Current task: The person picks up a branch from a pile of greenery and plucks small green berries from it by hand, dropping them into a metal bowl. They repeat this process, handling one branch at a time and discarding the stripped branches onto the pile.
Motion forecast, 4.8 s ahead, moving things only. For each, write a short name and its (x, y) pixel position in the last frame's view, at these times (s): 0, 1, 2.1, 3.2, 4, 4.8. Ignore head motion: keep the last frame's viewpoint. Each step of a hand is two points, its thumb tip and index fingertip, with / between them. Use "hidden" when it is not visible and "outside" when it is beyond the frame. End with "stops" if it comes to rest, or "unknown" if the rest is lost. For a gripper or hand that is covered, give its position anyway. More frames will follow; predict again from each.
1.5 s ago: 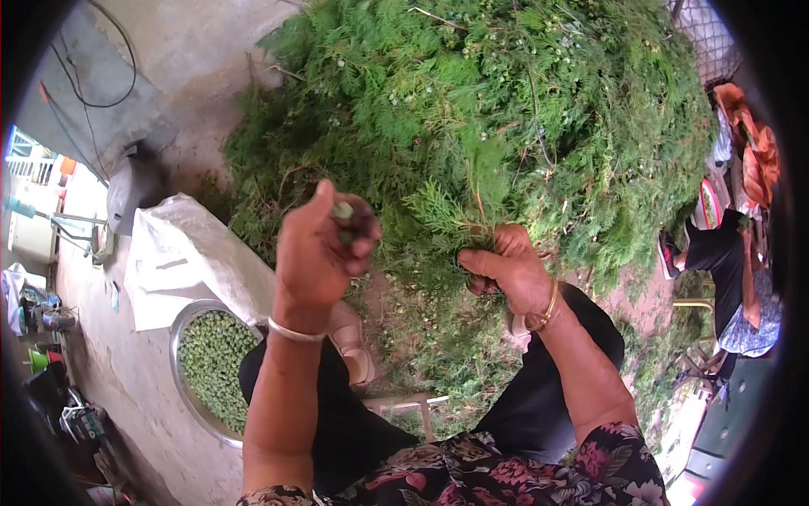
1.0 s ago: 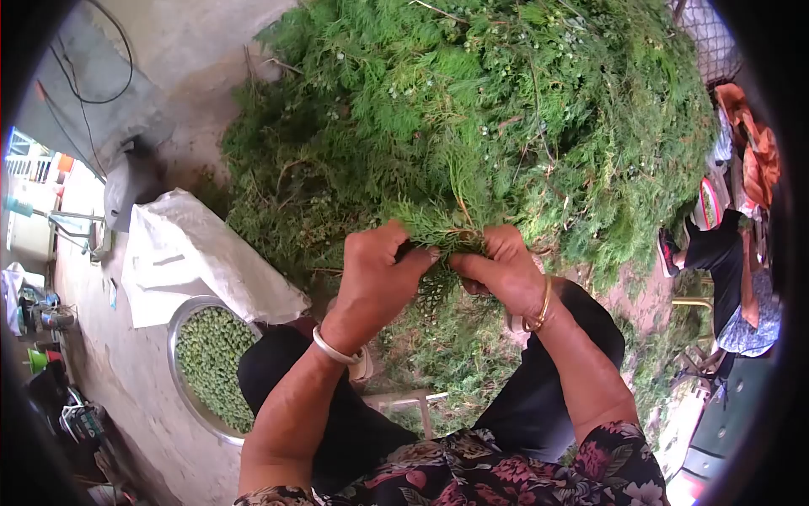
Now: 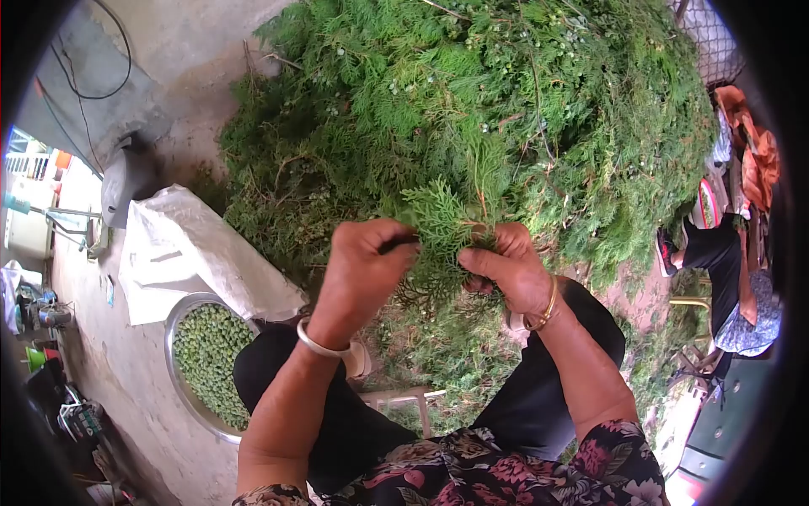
small green cypress sprig: (449, 228) (441, 235) (442, 241) (468, 227) (462, 222) (494, 225)
handful of small green berries: hidden hidden hidden (370, 234) (421, 274) hidden
left hand: (415, 242)/(416, 244) (424, 237)/(420, 240) (430, 252)/(428, 248) (366, 204)/(387, 209) (441, 247)/(439, 252) (193, 365)/(173, 344)
right hand: (462, 251)/(467, 265) (453, 269)/(472, 273) (452, 277)/(461, 281) (500, 205)/(469, 207) (464, 254)/(463, 224) (515, 220)/(523, 214)

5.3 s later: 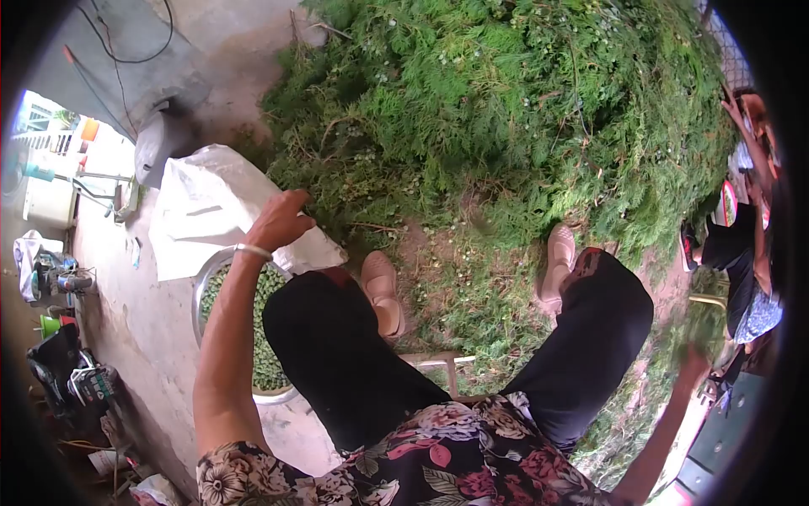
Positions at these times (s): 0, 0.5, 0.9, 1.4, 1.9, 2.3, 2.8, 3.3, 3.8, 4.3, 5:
long cypress branch with woody stem: hidden hidden (365, 186) (366, 182) (437, 186) (473, 197) (473, 206) (508, 139) (573, 152) (570, 149) (518, 168)
left hand: (308, 221)/(305, 203) (341, 202)/(342, 193) (353, 208)/(362, 181) (359, 190)/(360, 174) (470, 190)/(456, 173) (475, 228)/(468, 207) (446, 235)/(449, 227) (471, 165)/(473, 159) (520, 210)/(526, 190) (518, 250)/(530, 222) (495, 139)/(481, 116)
right hand: (688, 350)/(695, 342) (655, 260)/(661, 244) (559, 222)/(561, 207) (534, 205)/(548, 203) (553, 227)/(557, 211) (569, 226)/(576, 208) (566, 226)/(575, 211) (565, 196)/(565, 194) (599, 153)/(571, 142) (564, 153)/(559, 143) (546, 209)/(536, 164)

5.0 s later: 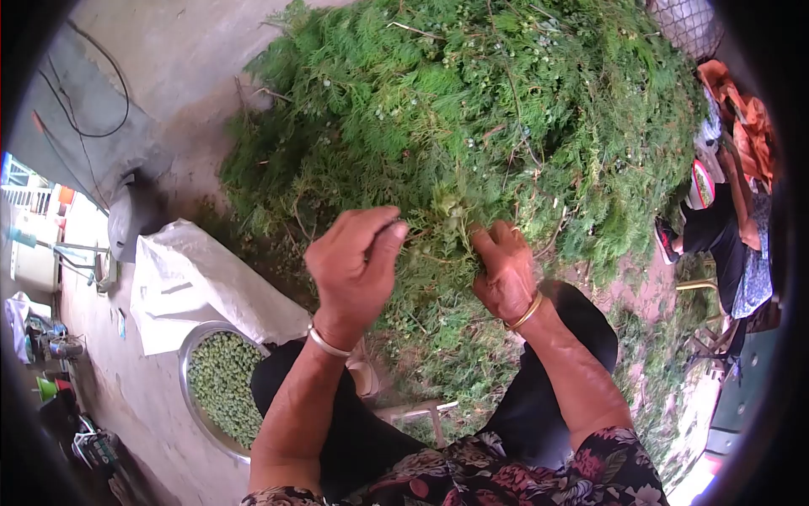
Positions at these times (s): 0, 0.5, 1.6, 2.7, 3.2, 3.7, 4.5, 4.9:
long cypress branch with woody stem: (453, 234) (437, 239) (453, 243) (436, 249) (436, 259) (438, 268) (428, 263) (449, 256)
handful of small green berries: hidden hidden (327, 227) (320, 224) hidden hidden (358, 261) (351, 261)
left hand: (406, 228)/(389, 206) (432, 259)/(413, 239) (329, 218)/(341, 208) (313, 206)/(334, 203) (418, 265)/(417, 256) (418, 278)/(411, 274) (357, 225)/(363, 222) (346, 219)/(361, 234)
right hand: (486, 272)/(469, 228) (467, 276)/(442, 241) (489, 262)/(469, 220) (474, 272)/(447, 243) (466, 284)/(440, 265) (462, 289)/(444, 276) (463, 276)/(439, 256) (488, 273)/(464, 252)

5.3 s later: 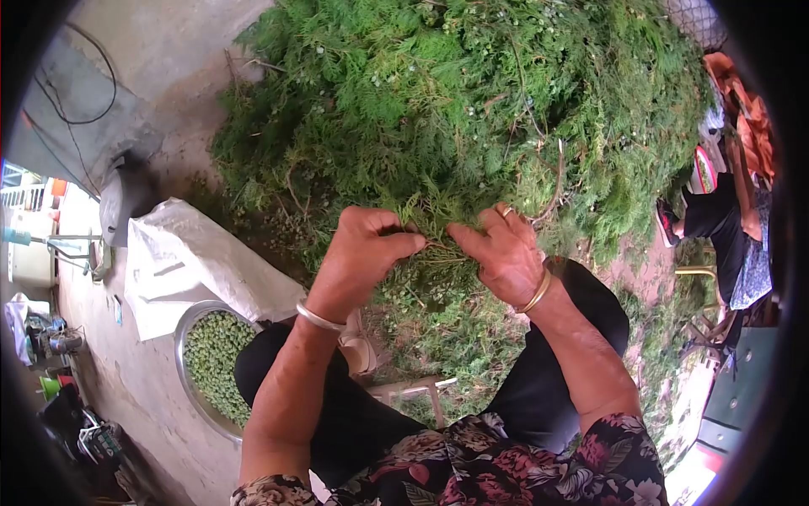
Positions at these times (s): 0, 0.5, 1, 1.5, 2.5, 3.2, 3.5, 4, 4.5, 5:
long cypress branch with woody stem: (440, 234) (439, 230) (440, 241) (450, 247) (453, 246) (467, 246) (486, 218) (474, 216) (476, 219) (474, 227)
handful of small green berries: (348, 232) (352, 232) (355, 233) hidden hidden (435, 300) (432, 291) (419, 262) (428, 263) (443, 284)
left hand: (419, 234)/(409, 247) (416, 224)/(411, 220) (360, 192)/(361, 203) (439, 265)/(435, 246) (462, 273)/(461, 260) (463, 278)/(464, 285) (444, 263)/(456, 275) (428, 222)/(433, 230) (433, 230)/(442, 240) (453, 250)/(457, 259)
right hand: (482, 251)/(454, 228) (485, 249)/(459, 221) (482, 256)/(453, 228) (481, 255)/(451, 233) (483, 258)/(461, 237) (493, 245)/(473, 230) (517, 209)/(509, 181) (495, 219)/(486, 187) (504, 229)/(488, 197) (505, 231)/(488, 199)

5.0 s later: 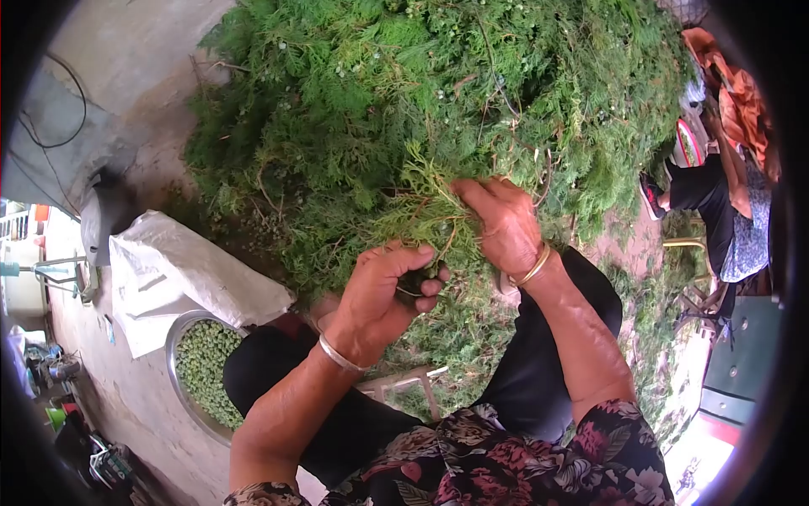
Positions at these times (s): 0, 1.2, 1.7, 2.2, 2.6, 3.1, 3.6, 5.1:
long cypress branch with woody stem: (445, 215) (438, 208) (438, 218) (465, 192) (451, 196) (459, 179) (481, 209) (467, 184)
handful of small green berries: (415, 278) hidden hidden (410, 239) (400, 228) (409, 227) (287, 226) hidden
left hand: (423, 242)/(428, 250) (417, 234)/(416, 228) (436, 224)/(436, 229) (407, 208)/(428, 208) (386, 191)/(406, 192) (393, 194)/(418, 197) (262, 191)/(288, 194) (425, 231)/(422, 201)
right hand: (479, 216)/(457, 184) (464, 228)/(444, 207) (462, 237)/(444, 222) (471, 194)/(471, 179) (429, 234)/(434, 185) (450, 191)/(453, 181) (490, 176)/(477, 173) (486, 196)/(482, 164)

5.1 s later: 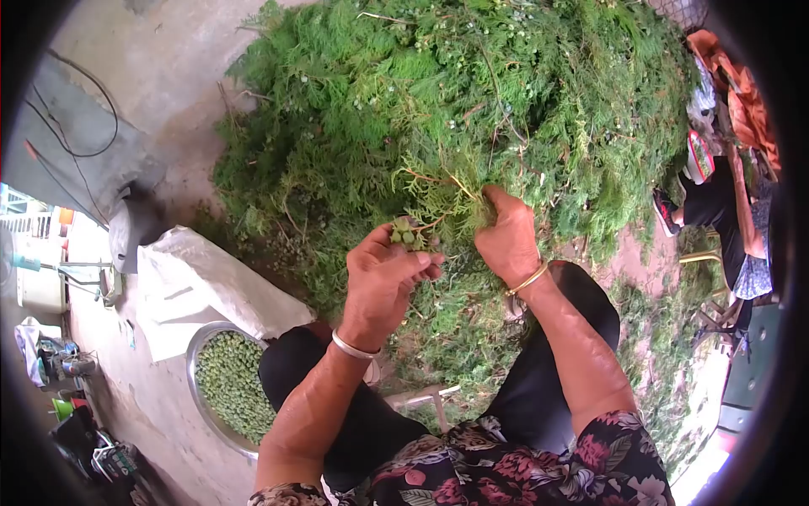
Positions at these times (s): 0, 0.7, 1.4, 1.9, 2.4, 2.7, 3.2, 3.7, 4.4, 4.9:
long cypress branch with woody stem: (465, 209) (471, 220) (497, 219) (494, 228) (511, 238) (506, 228) (498, 239) (445, 216) (396, 239) (416, 265)
handful of small green berries: (407, 235) (426, 253) (399, 261) (425, 271) (437, 298) (440, 298) hidden hidden hidden hidden
left hand: (422, 250)/(422, 225) (448, 251)/(443, 244) (392, 232)/(409, 247) (421, 235)/(427, 254) (453, 265)/(456, 279) (451, 265)/(460, 279) (475, 325)/(468, 305) (465, 288)/(464, 288) (423, 314)/(410, 322) (377, 259)/(369, 248)
right hand: (483, 219)/(479, 190) (447, 224)/(465, 208) (507, 189)/(484, 184) (519, 187)/(471, 181) (543, 186)/(485, 174) (544, 187)/(481, 176) (493, 186)/(482, 185) (535, 217)/(506, 172) (426, 258)/(432, 254) (444, 261)/(440, 261)

